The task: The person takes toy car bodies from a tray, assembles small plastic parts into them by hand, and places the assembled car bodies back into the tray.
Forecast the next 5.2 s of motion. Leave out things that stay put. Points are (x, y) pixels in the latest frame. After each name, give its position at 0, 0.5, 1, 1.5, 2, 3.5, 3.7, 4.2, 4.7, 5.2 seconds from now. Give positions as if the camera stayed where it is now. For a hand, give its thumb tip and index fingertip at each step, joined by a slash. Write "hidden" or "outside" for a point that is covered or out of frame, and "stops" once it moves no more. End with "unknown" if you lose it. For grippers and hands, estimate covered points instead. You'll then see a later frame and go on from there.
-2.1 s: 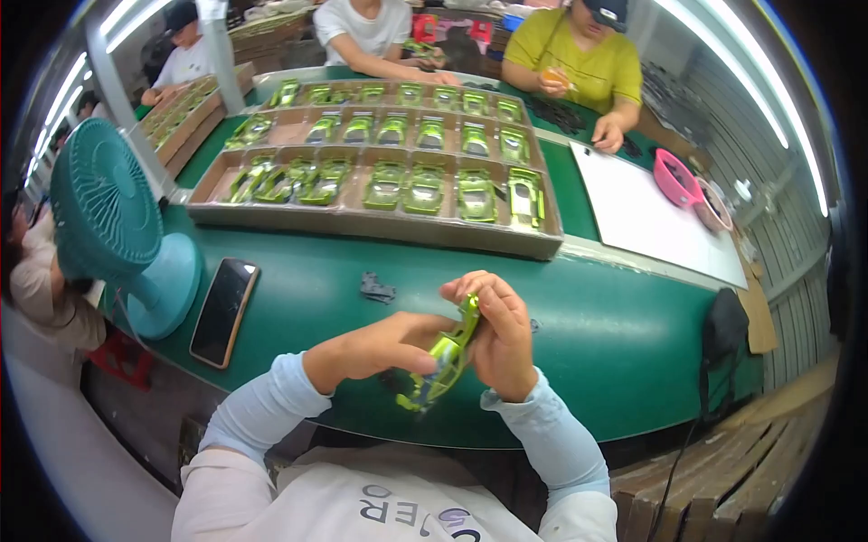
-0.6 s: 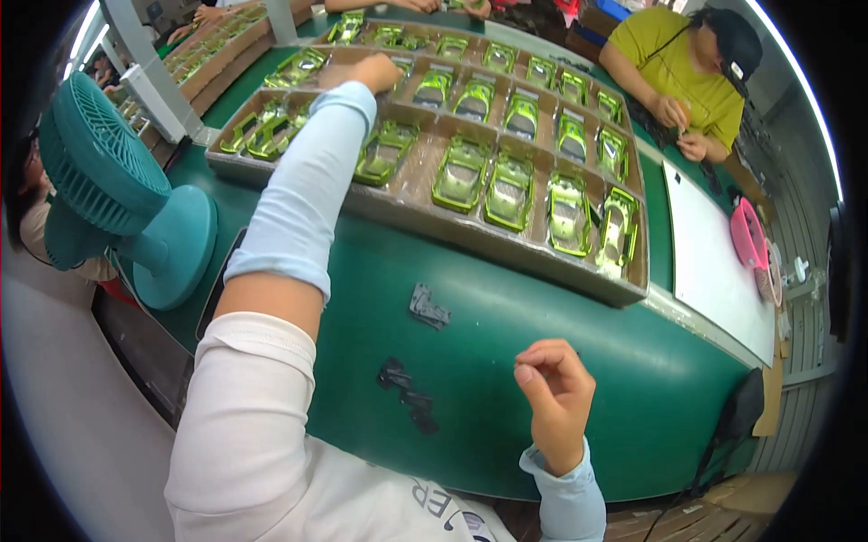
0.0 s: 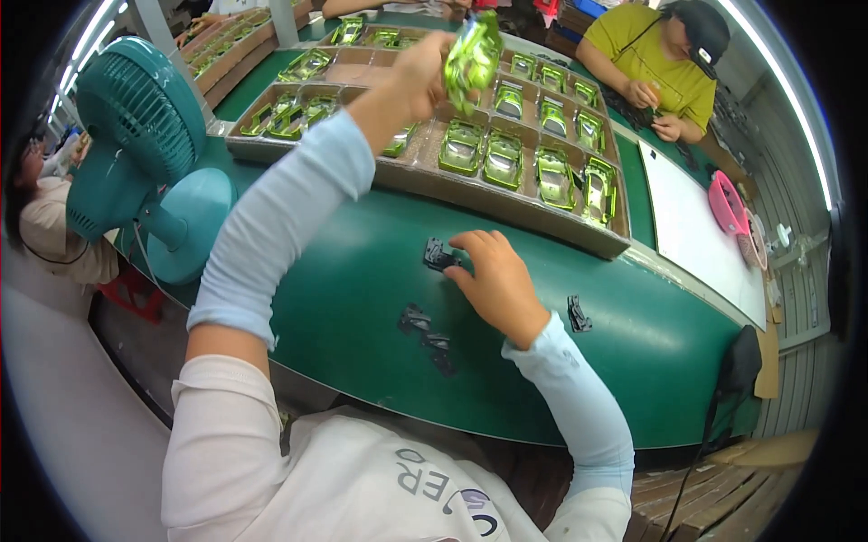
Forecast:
green toy car body: (472, 61) (444, 231) (451, 251) (454, 257) (451, 258) (466, 269) (455, 282) (457, 309) (473, 334) (473, 333)
small black plastic part: (446, 259) (477, 278) (509, 298) (507, 295) (522, 284) (536, 263) (528, 265) (508, 290) (475, 312) (474, 309)
left hand: (451, 36)/(474, 54) (423, 169)/(490, 194) (434, 203)/(487, 228) (435, 214)/(482, 236) (435, 212)/(480, 231) (482, 299)/(496, 255) (445, 226)/(491, 258) (481, 261)/(497, 318) (498, 289)/(511, 337) (496, 295)/(505, 349)
right hand: (455, 268)/(458, 246) (479, 265)/(466, 248) (511, 291)/(500, 268) (511, 282)/(504, 262) (529, 271)/(517, 257) (550, 268)/(550, 257) (544, 273)/(542, 261) (533, 290)/(537, 281) (504, 318)/(502, 310) (498, 319)/(504, 314)

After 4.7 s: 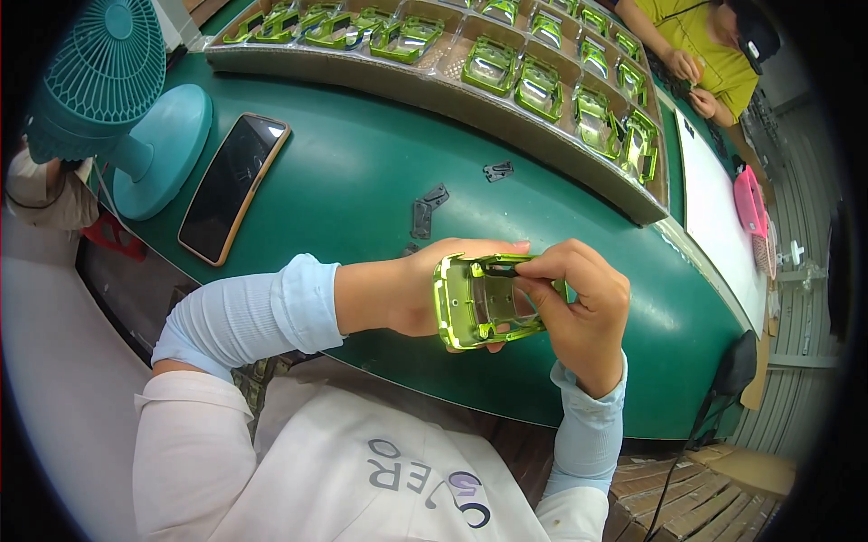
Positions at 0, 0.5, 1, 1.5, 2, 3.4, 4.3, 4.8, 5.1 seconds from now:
green toy car body: (496, 299) (498, 298) (500, 315) (516, 254) (516, 241) (519, 334) (487, 210) (513, 232) (529, 221)
small black plastic part: (502, 270) (501, 266) (505, 282) (528, 242) (554, 246) (522, 261) hidden hidden hidden
small black plastic part: hidden hidden hidden hidden hidden hidden (603, 251) (634, 261) (632, 248)
left hand: (525, 240)/(534, 302) (523, 248)/(526, 317) (514, 262)/(525, 309) (537, 288)/(539, 240) (510, 230)/(525, 143) (496, 272)/(514, 257) (486, 189)/(494, 222) (493, 297)/(505, 223) (475, 257)/(506, 183)
right hand: (529, 278)/(530, 268) (522, 279)/(531, 275) (510, 286)/(526, 275) (534, 240)/(547, 240) (548, 238)/(553, 228) (519, 273)/(538, 254) (598, 243)/(608, 230) (646, 245)/(647, 240) (656, 252)/(655, 244)

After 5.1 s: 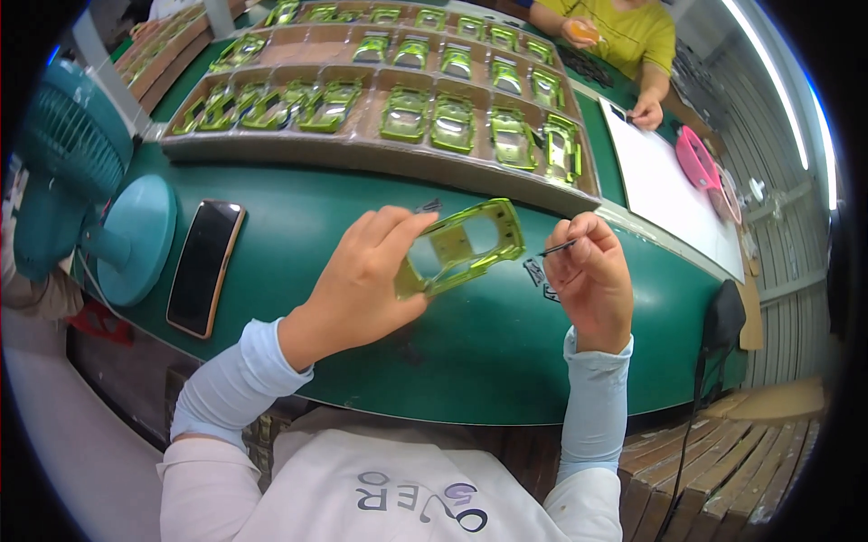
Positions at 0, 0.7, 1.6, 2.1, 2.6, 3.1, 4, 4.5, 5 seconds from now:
green toy car body: (458, 249) (473, 264) (467, 253) (469, 252) (476, 251) (471, 288) (476, 364) (467, 374) (462, 366)
small black plastic part: (556, 248) (464, 289) (456, 274) (461, 279) (452, 279) (456, 287) (463, 303) (464, 309) (454, 297)
left hand: (420, 292)/(430, 222) (426, 279)/(462, 243) (416, 272)/(454, 233) (423, 273)/(455, 234) (423, 272)/(453, 235) (441, 300)/(458, 253) (438, 312)/(457, 291) (434, 320)/(448, 307) (452, 310)/(459, 289)
right hand: (579, 245)/(578, 237) (474, 290)/(467, 278) (473, 283)/(468, 272) (476, 280)/(470, 270) (469, 292)/(451, 277) (484, 277)/(482, 261) (474, 313)/(470, 289) (467, 315)/(470, 297) (478, 288)/(464, 261)

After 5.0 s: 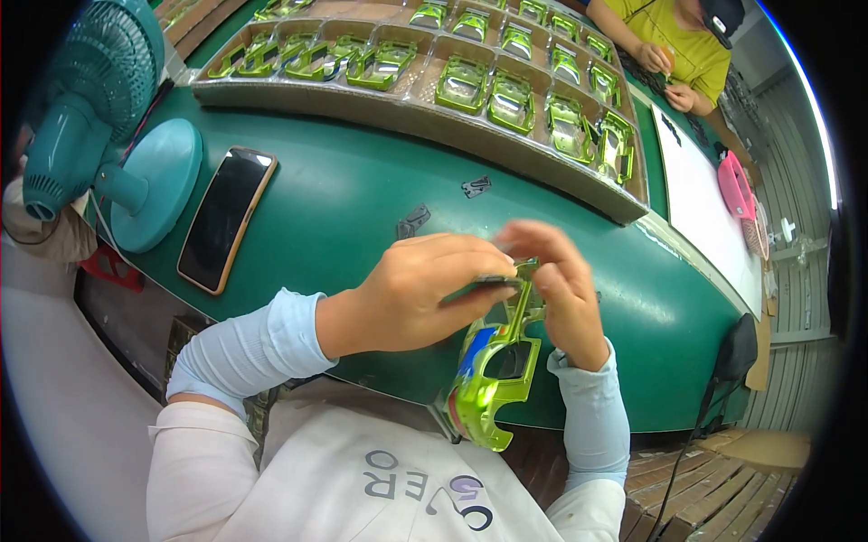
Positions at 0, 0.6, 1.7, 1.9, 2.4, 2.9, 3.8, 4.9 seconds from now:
green toy car body: (494, 356) (472, 350) (538, 330) (512, 301) (489, 253) (516, 225) (497, 259) (406, 27)
left hand: (492, 295)/(505, 273) (484, 298)/(506, 281) (502, 268)/(510, 268) (495, 250)/(491, 247) (480, 210)/(471, 222) (486, 237)/(513, 229) (451, 201)/(487, 215) outside/(414, 8)
right hand: (521, 274)/(510, 243) (522, 270)/(507, 269) (556, 263)/(555, 248) (567, 283)/(554, 261) (499, 301)/(532, 224) (493, 285)/(545, 220) (546, 245)/(501, 234) (522, 281)/(519, 266)

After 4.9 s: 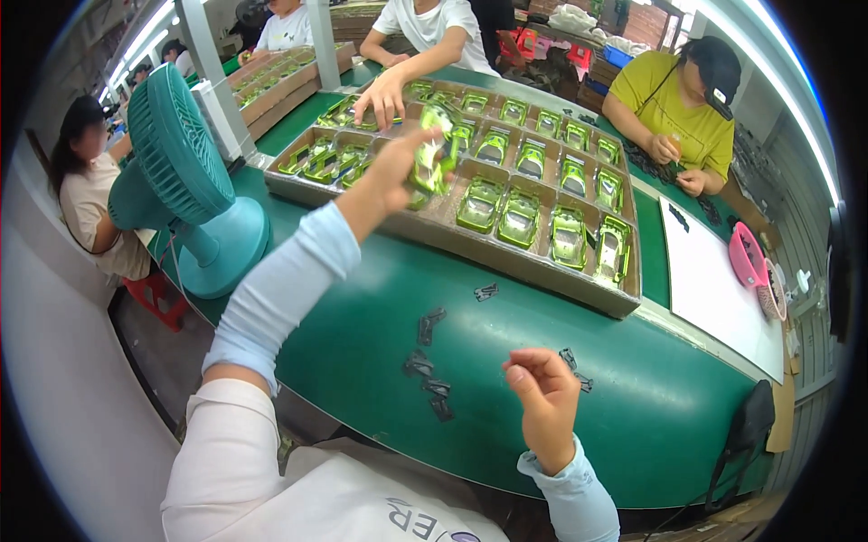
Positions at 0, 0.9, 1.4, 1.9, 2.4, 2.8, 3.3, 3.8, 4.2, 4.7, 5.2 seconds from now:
green toy car body: (434, 154) (415, 128) stops
green toy car body: (460, 137) (449, 136) (490, 148) (513, 144) (522, 329) (494, 316) (480, 329) (485, 342) (491, 350) (496, 355) (492, 344)
small black plastic part: (486, 291) (486, 291) (490, 312) (495, 333) (551, 312) (596, 305) (540, 326) (506, 330) (504, 333) (508, 337) (504, 329)
left hand: (433, 128)/(441, 135) (470, 130)/(449, 125) (462, 122)/(456, 121) (494, 155)/(488, 145) (518, 375)/(525, 295) (480, 318)/(512, 315) (494, 371)/(499, 298) (500, 389)/(505, 321) (500, 398)/(508, 330) (499, 402)/(506, 333) (499, 394)/(509, 334)
right hand: (513, 369)/(512, 357) (494, 374)/(495, 366) (491, 315)/(489, 310) (496, 342)/(501, 340) (551, 309)/(553, 307) (593, 307)/(593, 303) (554, 328)/(549, 306) (518, 343)/(523, 336) (513, 347)/(520, 345) (517, 343)/(532, 338) (507, 341)/(517, 340)

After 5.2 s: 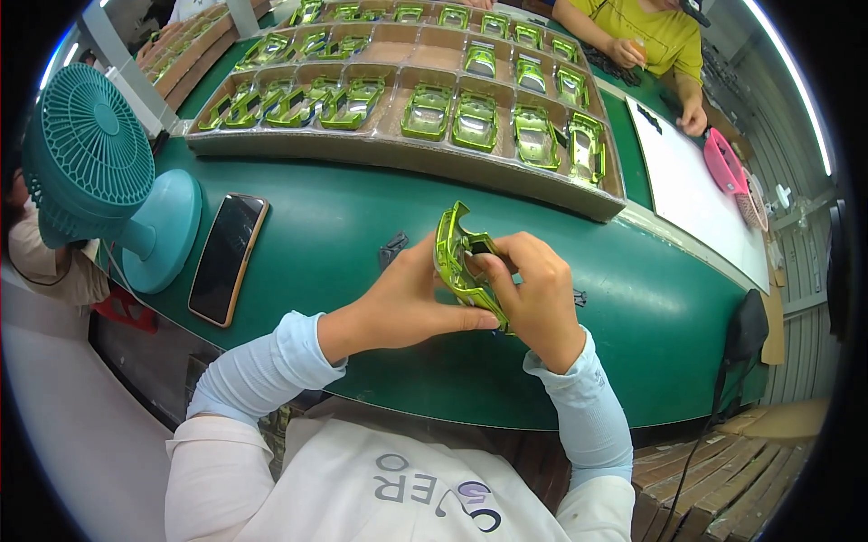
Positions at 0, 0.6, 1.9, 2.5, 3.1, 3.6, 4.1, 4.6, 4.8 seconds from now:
green toy car body: (469, 266) (478, 265) (478, 340) (474, 367) (468, 363) (488, 288) (462, 283) (462, 306) (458, 310)
small black plastic part: (480, 248) (495, 251) (482, 275) (478, 300) (472, 293) hidden hidden hidden hidden
small black plastic part: (555, 271) (555, 271) (555, 271) (555, 271) (555, 271) (502, 237) (564, 224) (459, 334) (454, 342)
left hand: (487, 324)/(487, 253) (470, 261)/(491, 238) (463, 287)/(480, 261) (456, 308)/(471, 288) (450, 312)/(463, 291) (431, 288)/(471, 224) (382, 203)/(456, 226) (456, 389)/(458, 284) (454, 393)/(452, 290)
right hand: (486, 261)/(497, 258) (489, 261)/(480, 270) (491, 284)/(492, 262) (482, 303)/(485, 288) (479, 301)/(492, 287) (536, 253)/(537, 247) (566, 236)/(569, 225) (496, 344)/(486, 315) (490, 350)/(477, 322)

